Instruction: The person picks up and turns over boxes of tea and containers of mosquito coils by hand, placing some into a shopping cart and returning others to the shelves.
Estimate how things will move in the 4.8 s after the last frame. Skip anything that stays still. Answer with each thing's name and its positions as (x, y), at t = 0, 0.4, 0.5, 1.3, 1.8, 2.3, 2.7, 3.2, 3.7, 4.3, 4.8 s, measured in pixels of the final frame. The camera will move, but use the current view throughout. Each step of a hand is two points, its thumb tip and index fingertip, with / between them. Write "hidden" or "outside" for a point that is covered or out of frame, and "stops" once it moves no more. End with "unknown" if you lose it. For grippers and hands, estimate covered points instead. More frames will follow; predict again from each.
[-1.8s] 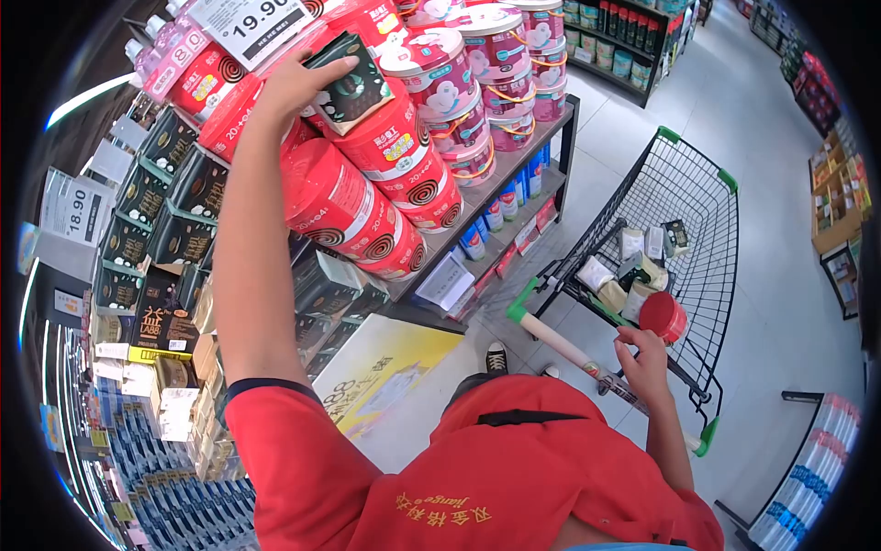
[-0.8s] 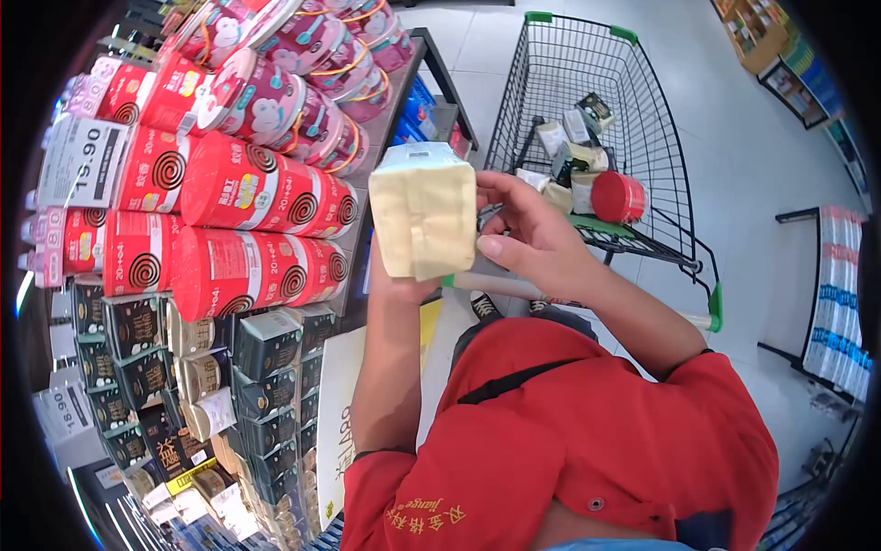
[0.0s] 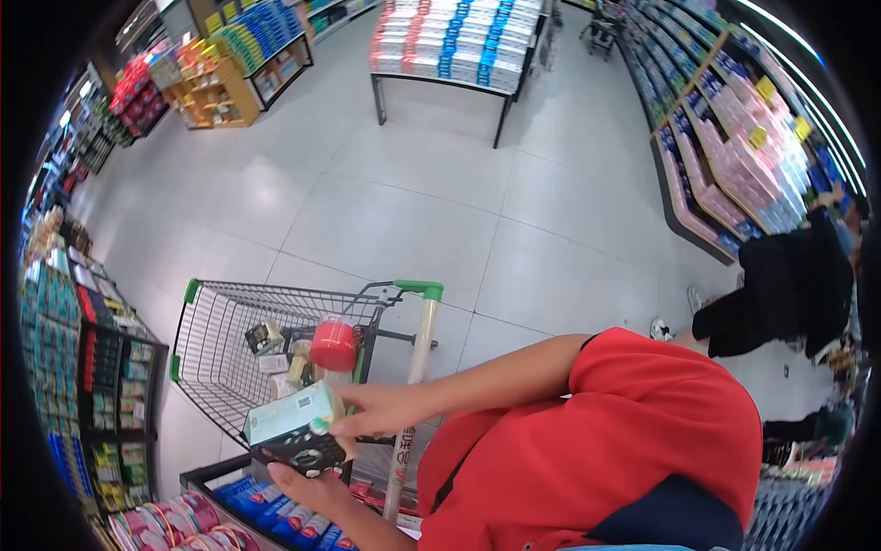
dark green soft pack: (299, 430) (332, 396) (336, 386) (339, 421) (329, 370) (303, 413) stops
shopping cart with green trim: (289, 355) (289, 355) (289, 355) (289, 355) (292, 373) (289, 374) (276, 359) (275, 355) (266, 350) (266, 338) (276, 321)
left hand: (270, 467)/(267, 441) (336, 444)/(274, 411) (349, 443)/(264, 404) (342, 499)/(316, 495) (368, 505)/(353, 500) (362, 509)/(357, 509) (355, 508)/(352, 507) (336, 495)/(337, 499) (321, 477)/(324, 483) (306, 452)/(311, 458) (295, 400)/(298, 407)
right hand: (332, 430)/(316, 404) (363, 370)/(345, 384) (368, 369)/(349, 381) (299, 441)/(298, 443) (302, 397)/(310, 379) (328, 396)/(327, 386) (342, 398)/(339, 392) (326, 386)/(327, 381) (331, 387)/(332, 383) (330, 373)/(337, 366) (326, 343)/(350, 335)

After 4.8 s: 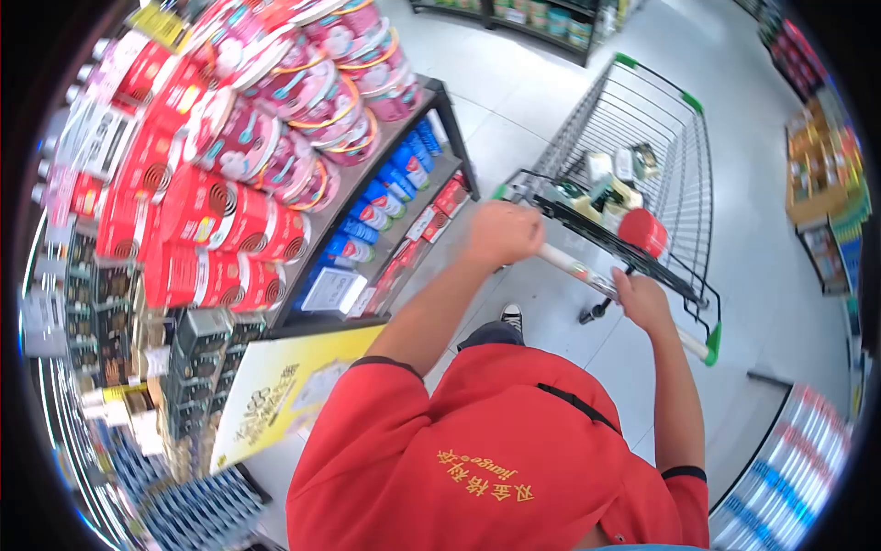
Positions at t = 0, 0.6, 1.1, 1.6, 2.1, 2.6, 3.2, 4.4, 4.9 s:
shopping cart with green trim: (626, 186) (642, 203) (663, 232) (677, 305) (692, 319) (711, 334) (733, 314) (647, 257) (622, 242)
left hand: (538, 225)/(528, 228) (589, 246)/(582, 252) (630, 313)/(625, 323) (658, 393)/(650, 401) (683, 451)/(673, 459) (744, 450)/(730, 466) (801, 368)/(787, 381) (763, 213)/(759, 232) (751, 190)/(744, 203)
right hand: (617, 271)/(625, 302) (652, 273)/(658, 304) (689, 310)/(692, 323) (713, 359)/(718, 366) (738, 404)/(742, 399) (779, 400)/(783, 390) (805, 300)/(807, 292) (719, 154)/(712, 154) (705, 132)/(702, 132)

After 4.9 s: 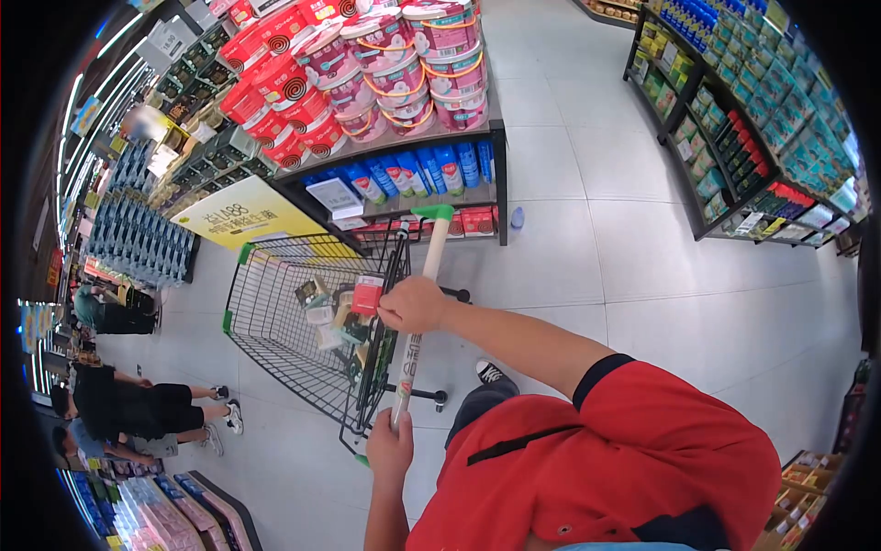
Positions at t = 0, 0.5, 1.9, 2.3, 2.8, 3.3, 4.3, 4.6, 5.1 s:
shopping cart with green trim: (328, 324) (321, 305) (312, 287) (312, 287) (312, 287) (312, 287) (312, 273) (303, 265) (308, 253)
pink mosquito coil tub: (443, 28) (443, 28) (422, 40) (390, 156) (364, 180) (358, 206) (322, 317) (350, 314) (358, 319)
left hand: (407, 414)/(395, 411) (427, 317)/(406, 304) (403, 152)/(391, 160) (356, 153)/(350, 169) (358, 161)/(314, 178) (308, 190)/(324, 205) (287, 306)/(304, 313) (322, 295)/(320, 318) (360, 298)/(337, 312)
right hand: (384, 311)/(399, 312) (410, 228)/(413, 235) outside/(407, 1) (401, 86)/(373, 119) (381, 146)/(348, 170) (355, 138)/(347, 160) (369, 194)/(364, 189) stops

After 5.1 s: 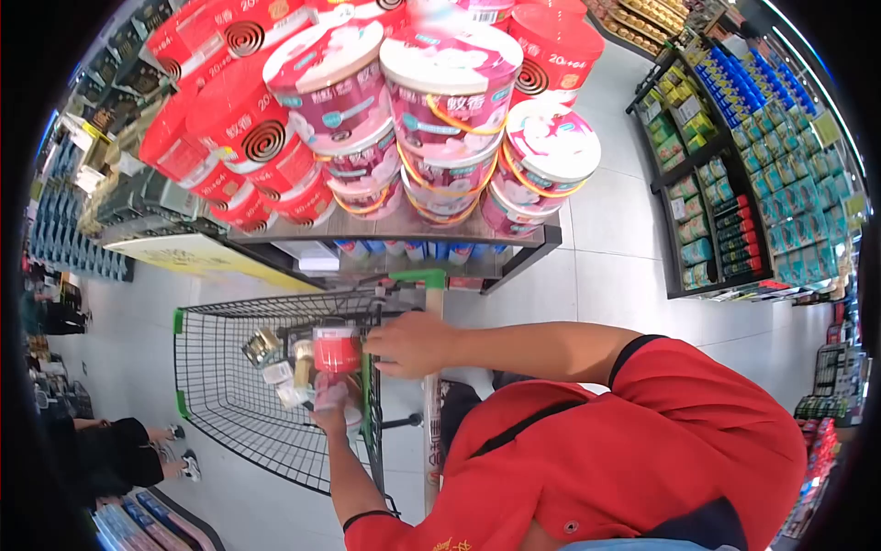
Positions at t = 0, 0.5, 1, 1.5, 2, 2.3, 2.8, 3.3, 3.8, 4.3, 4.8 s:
shopping cart with green trim: (286, 379) (289, 394) (292, 401) (297, 400) (290, 395) (286, 398) (292, 405) (283, 404) (291, 411) stops
pink mosquito coil tub: (330, 85) (330, 85) (330, 85) (330, 85) (328, 94) (324, 86) (333, 84) (326, 79) (294, 283) (383, 412) (382, 416)
left hand: (344, 397)/(313, 402) (324, 419)/(307, 414) (426, 444)/(399, 438) (435, 439)/(416, 435) (442, 446)/(423, 441) (439, 463)/(421, 457) (437, 476)/(418, 468) (436, 476)/(417, 468) (374, 515)/(354, 448) (375, 509)/(358, 448) (375, 496)/(355, 443)
right hand: (384, 367)/(377, 353) (385, 370)/(386, 361) (394, 374)/(384, 366) (483, 364)/(444, 342) (297, 131)/(288, 36) (274, 108)/(289, 50) (283, 102)/(300, 34) (265, 89)/(269, 24) (347, 523)/(132, 288) (429, 439)/(323, 385) (444, 449)/(352, 370)

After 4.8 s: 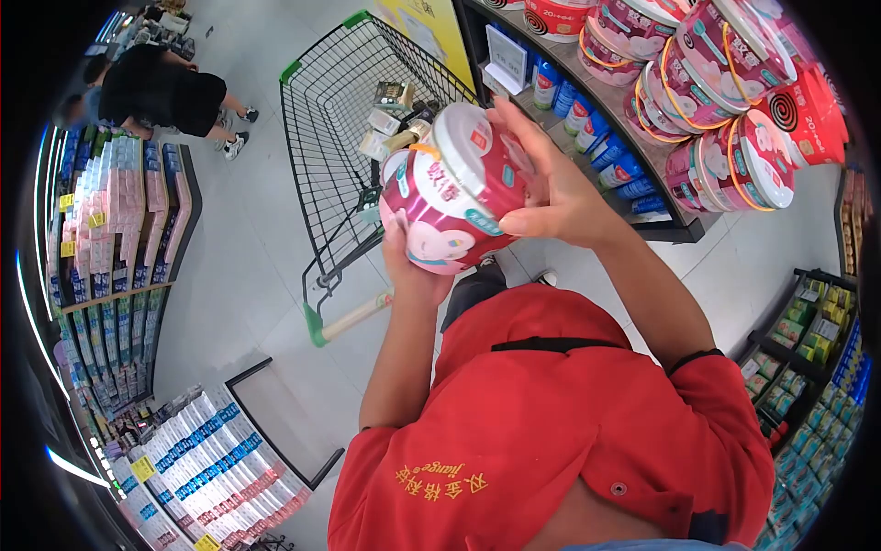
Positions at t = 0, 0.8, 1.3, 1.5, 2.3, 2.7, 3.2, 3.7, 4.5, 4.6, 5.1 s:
shopping cart with green trim: (369, 145) (369, 145) (369, 145) (369, 145) (369, 145) (353, 141) (345, 132) (350, 115) (365, 112) stops
pink mosquito coil tub: (457, 189) (492, 187) (510, 227) (515, 258) (492, 217) (438, 142) (412, 97) (406, 99) (407, 102) (409, 105) (412, 108)
left hand: (383, 222)/(415, 177) (446, 200)/(525, 181) (431, 247)/(498, 207) (423, 273)/(470, 238) (396, 265)/(389, 243) (384, 268)/(378, 248) (362, 250)/(363, 252) (356, 226)/(353, 232) (359, 216)/(355, 220) stops
right hand: (516, 222)/(502, 102) (583, 199)/(586, 105) (616, 203)/(546, 196) (601, 216)/(538, 214) (551, 168)/(515, 164) (470, 108)/(441, 108) (414, 60)/(407, 75) (405, 72)/(408, 80) (409, 78)/(437, 91) (411, 80)/(437, 92) (402, 79)/(422, 93)

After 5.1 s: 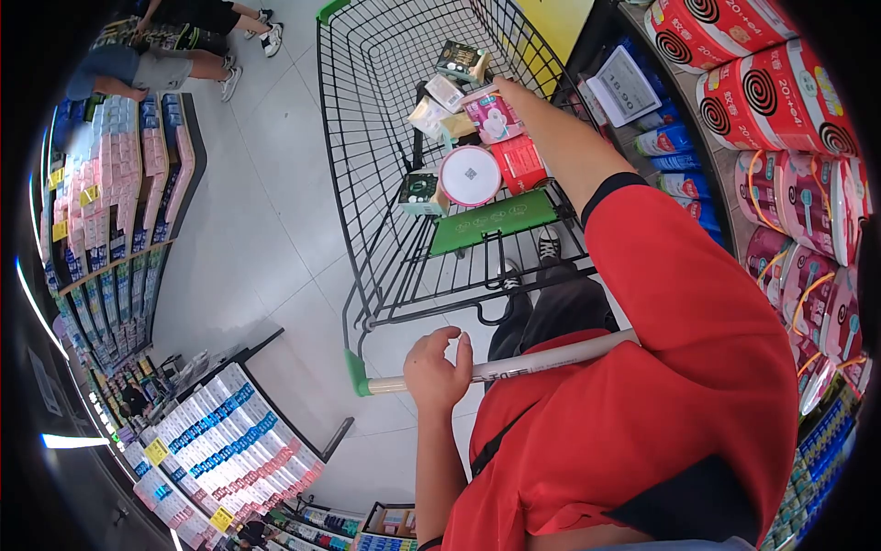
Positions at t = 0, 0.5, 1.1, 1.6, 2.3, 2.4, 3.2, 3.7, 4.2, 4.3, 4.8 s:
shopping cart with green trim: (447, 138) (448, 142) (454, 130) (459, 130) (457, 146) (460, 150) (445, 177) (403, 171) (361, 159) (357, 157) (352, 137)
pink mosquito coil tub: (494, 114) (502, 116) (524, 133) stops
left hand: (462, 337)/(455, 335) (463, 342)/(455, 339) (460, 338)/(455, 335) (473, 342)/(463, 334) (504, 364)/(486, 360) (505, 367)/(487, 366) (484, 386)/(468, 381) (429, 379)/(419, 373) (376, 354)/(369, 360) (368, 349)/(361, 355) (346, 322)/(338, 332)
right hand: (492, 78)/(510, 98) (498, 83)/(530, 99) (481, 120)/(489, 119) (614, 319)/(617, 286) (649, 323)/(649, 325) (650, 324)/(650, 325) (618, 339)/(619, 337) (550, 332)/(558, 332) (485, 309)/(497, 310) (475, 303)/(489, 302) (445, 282)/(462, 277)

